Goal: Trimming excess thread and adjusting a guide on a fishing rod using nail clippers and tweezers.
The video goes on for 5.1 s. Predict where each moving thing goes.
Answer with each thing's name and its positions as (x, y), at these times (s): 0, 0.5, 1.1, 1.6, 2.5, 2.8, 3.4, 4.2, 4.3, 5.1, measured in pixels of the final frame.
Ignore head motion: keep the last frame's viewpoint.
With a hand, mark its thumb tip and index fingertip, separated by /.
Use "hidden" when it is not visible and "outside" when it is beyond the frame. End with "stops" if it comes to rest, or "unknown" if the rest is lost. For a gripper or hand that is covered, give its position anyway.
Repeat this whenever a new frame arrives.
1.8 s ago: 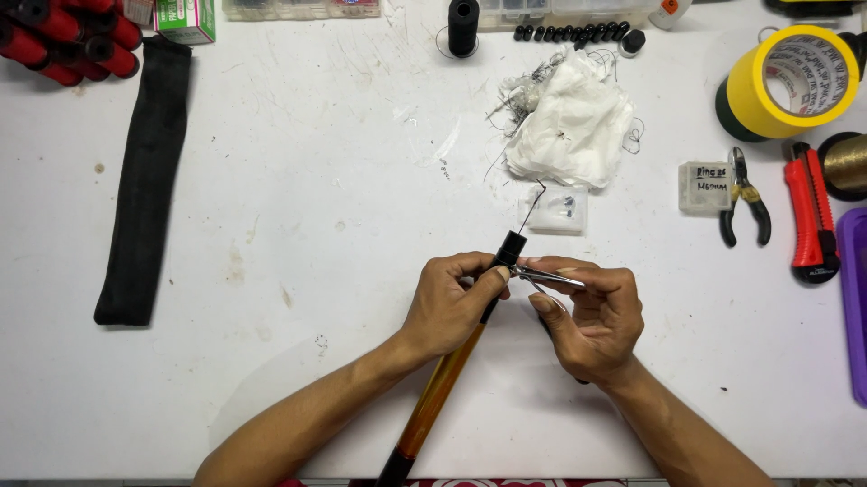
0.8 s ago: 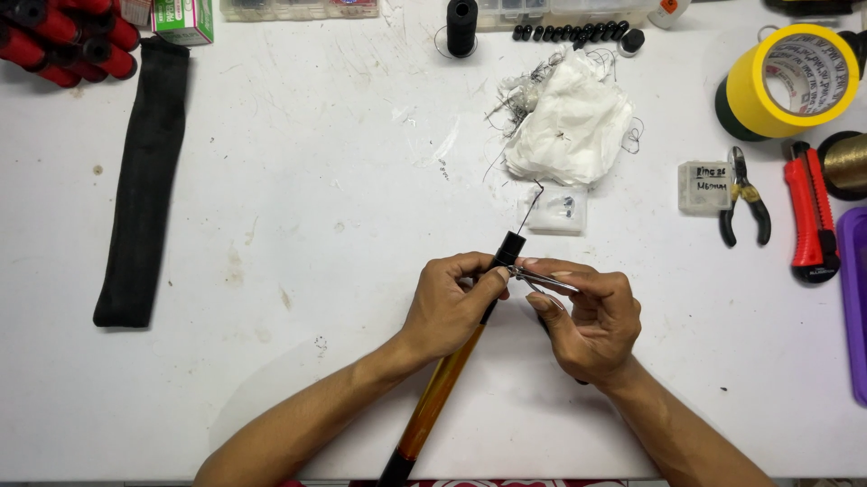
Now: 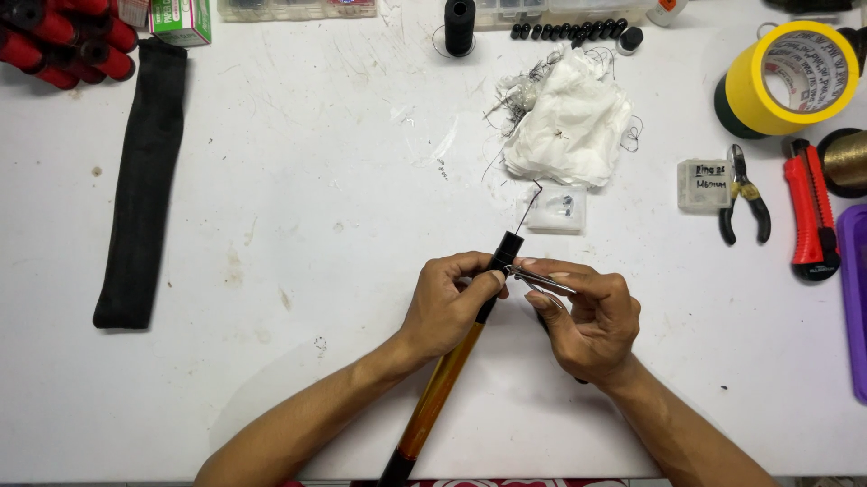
black and gold telescopic fishing rod: (452, 364) (452, 365) (390, 365) (386, 380) (391, 390) (391, 390) (392, 388) (391, 392) (393, 392) (436, 365)
silver nail clippers: (542, 281) (541, 281) (494, 302) (479, 347) (485, 320) (484, 316) (485, 317) (490, 319) (500, 314) (602, 213)
left hand: (503, 274)/(512, 276) (503, 274)/(514, 276) (409, 252)/(425, 254) (409, 258)/(424, 259) (417, 264)/(428, 266) (417, 264)/(428, 266) (418, 264)/(429, 266) (419, 266)/(430, 270) (419, 266)/(430, 268) (486, 262)/(496, 265)
right hand: (531, 295)/(556, 281) (531, 296)/(556, 282) (494, 326)/(499, 295) (480, 364)/(480, 340) (476, 334)/(490, 315) (479, 332)/(490, 311) (481, 335)/(487, 311) (491, 333)/(495, 312) (498, 326)/(504, 305) (591, 219)/(614, 210)

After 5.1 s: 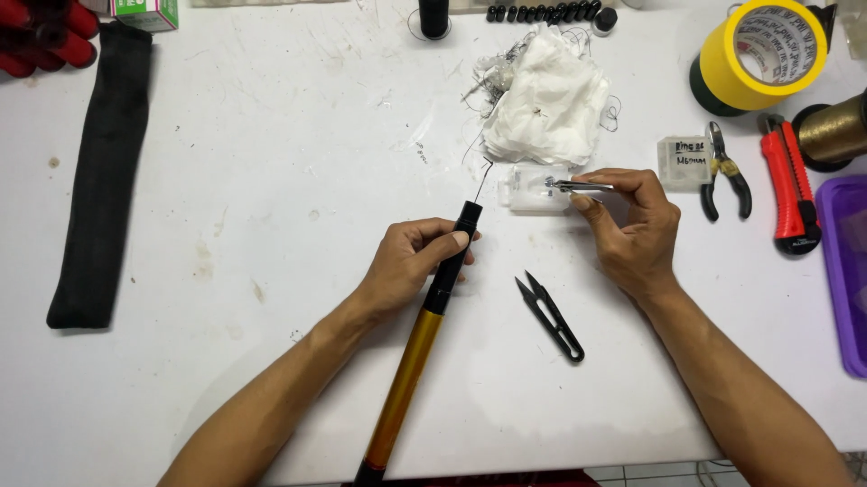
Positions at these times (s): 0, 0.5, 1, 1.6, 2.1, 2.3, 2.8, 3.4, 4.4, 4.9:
silver nail clippers: (583, 187) (583, 185) (582, 186) (544, 245) (528, 250) (524, 252) (519, 253) stops
left hand: (466, 238)/(477, 243) (466, 237)/(477, 240) (467, 237)/(478, 240) (472, 248)/(483, 249) (481, 261)/(489, 253) stops
right hand: (572, 194)/(595, 183) (572, 192)/(592, 183) (571, 191)/(592, 182) (537, 257)/(563, 243) (521, 267)/(544, 253) (519, 268)/(540, 254) (512, 269)/(533, 253) stops

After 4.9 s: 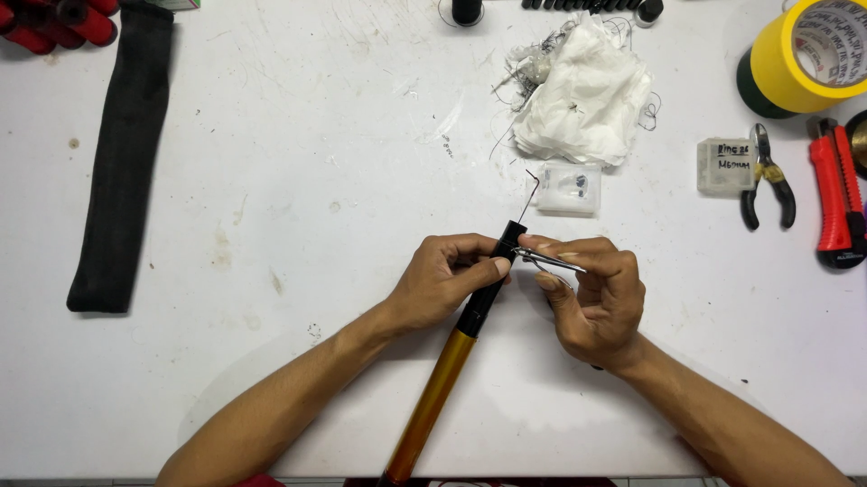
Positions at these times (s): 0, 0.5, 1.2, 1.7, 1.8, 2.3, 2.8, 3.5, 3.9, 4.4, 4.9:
right hand: (540, 276)/(564, 261) (541, 274)/(565, 259) (543, 274)/(564, 259) (542, 274)/(563, 259) (543, 274)/(564, 259) (539, 274)/(563, 259) (550, 277)/(583, 257) (539, 282)/(567, 265) stops

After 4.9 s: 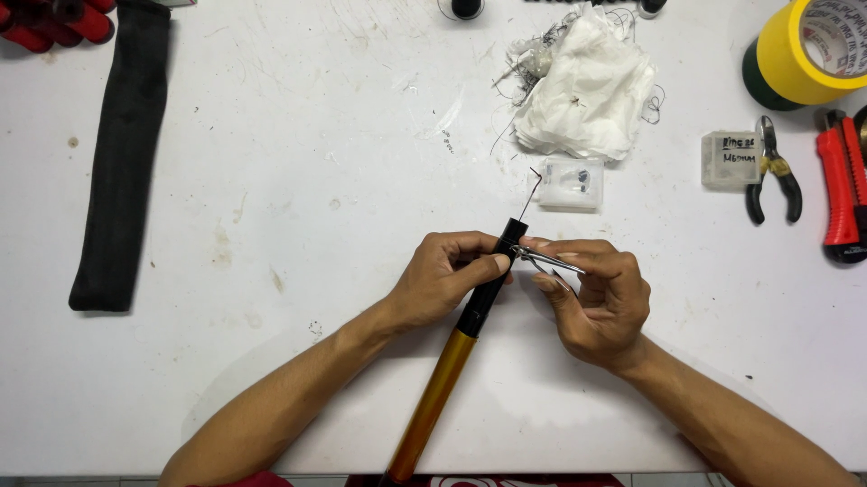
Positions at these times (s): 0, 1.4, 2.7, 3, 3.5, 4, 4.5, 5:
silver nail clippers: (549, 260) (549, 260) (599, 248) (609, 246) (608, 237) (603, 241) (598, 244) (604, 248)
left hand: (507, 261)/(517, 260) (507, 261)/(518, 260) (503, 257)/(520, 258) (502, 256)/(525, 261) (501, 254)/(524, 256) (505, 261)/(524, 256) (500, 247)/(519, 243) (498, 248)/(512, 250)
right hand: (540, 277)/(565, 260) (540, 276)/(566, 259) (588, 270)/(628, 248) (601, 269)/(642, 246) (605, 258)/(638, 238) (598, 261)/(629, 243) (593, 260)/(630, 240) (614, 249)/(607, 251)

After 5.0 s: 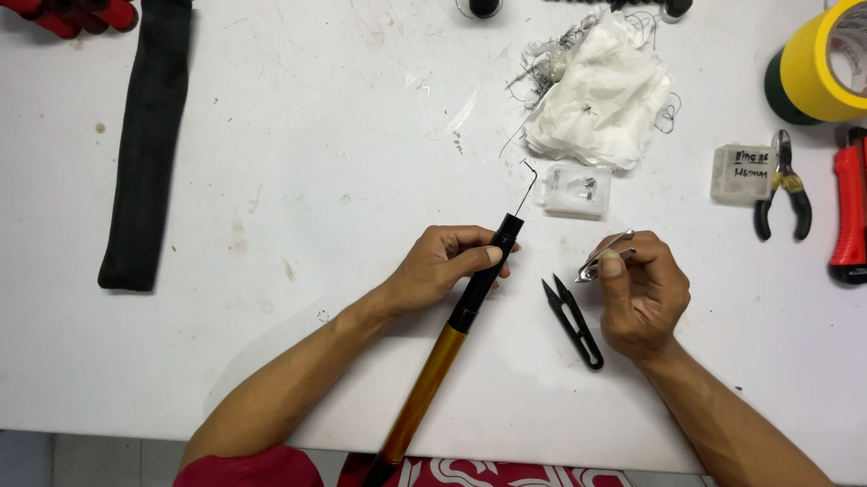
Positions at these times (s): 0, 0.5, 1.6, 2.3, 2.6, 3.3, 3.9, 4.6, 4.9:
black and gold telescopic fishing rod: (443, 354) (440, 354) (431, 355) (431, 358) (426, 356) (446, 396) (463, 389) (483, 340) (482, 337)
silver nail clippers: (601, 257) (666, 245) (655, 240) hidden hidden (649, 371) stops
left hand: (498, 251)/(512, 252) (495, 249)/(510, 249) (503, 246)/(514, 235) (497, 251)/(510, 235) (491, 244)/(505, 232) (534, 298)/(556, 300) (548, 304)/(569, 306) (567, 283)/(590, 283) (568, 281)/(591, 281)
right hand: (612, 257)/(605, 258) (667, 222)/(647, 247) (648, 229)/(641, 254) (592, 262)/(616, 285) (590, 278)/(617, 279) (570, 289)/(562, 231) (593, 273)/(602, 212) (606, 278)/(609, 217) (592, 284)/(605, 215)

